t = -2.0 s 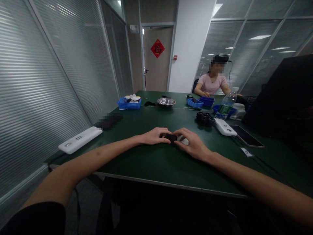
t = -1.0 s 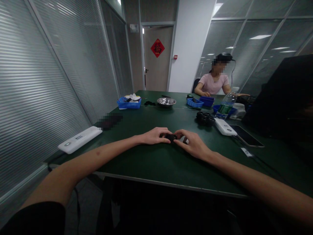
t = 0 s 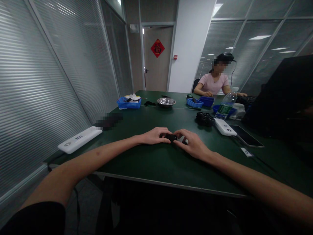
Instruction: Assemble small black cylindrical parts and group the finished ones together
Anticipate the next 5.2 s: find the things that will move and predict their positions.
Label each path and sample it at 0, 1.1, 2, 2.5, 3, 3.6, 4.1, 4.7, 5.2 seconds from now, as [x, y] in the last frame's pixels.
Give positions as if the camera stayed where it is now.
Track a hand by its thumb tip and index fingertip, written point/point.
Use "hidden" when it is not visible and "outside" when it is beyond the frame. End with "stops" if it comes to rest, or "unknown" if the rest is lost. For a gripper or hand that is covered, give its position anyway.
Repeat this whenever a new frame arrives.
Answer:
black cylindrical part: [168, 136] [168, 137] [166, 132] stops
left hand: [171, 143]/[174, 137] [171, 142]/[174, 138] [168, 135]/[170, 130] [168, 135]/[167, 129] [169, 141]/[167, 127] stops
right hand: [176, 142]/[174, 137] [177, 143]/[174, 136] [177, 141]/[174, 135] [178, 140]/[178, 133] [175, 141]/[178, 131] stops

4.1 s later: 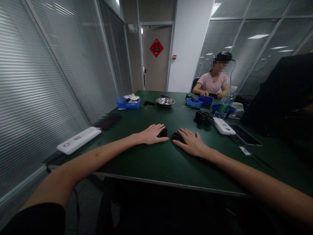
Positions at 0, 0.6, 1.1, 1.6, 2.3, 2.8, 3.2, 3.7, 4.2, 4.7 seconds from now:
black cylindrical part: [163, 133] [163, 133] [163, 133] [163, 133] [165, 135] [165, 135] [164, 136] [165, 135] [166, 135] [189, 125]
left hand: [168, 139]/[166, 127] [168, 139]/[166, 127] [168, 139]/[166, 127] [168, 139]/[167, 127] [169, 142]/[172, 134] [168, 142]/[172, 137] [168, 142]/[173, 133] [167, 143]/[172, 135] [167, 144]/[170, 130] [168, 143]/[171, 130]

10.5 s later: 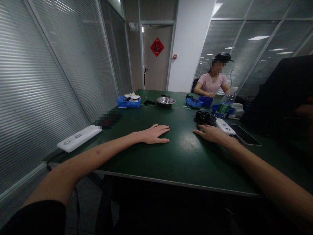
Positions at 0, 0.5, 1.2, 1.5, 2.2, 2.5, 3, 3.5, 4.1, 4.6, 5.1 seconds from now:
black cylindrical part: hidden [200, 126] [170, 134] [170, 134] [170, 136] stops
right hand: [194, 130]/[198, 125] [188, 136]/[188, 129] [177, 152]/[166, 145] [178, 153]/[166, 147] [176, 140]/[172, 135] [175, 139]/[174, 137] [176, 140]/[172, 139] [175, 139]/[174, 141] [175, 141]/[173, 141] stops

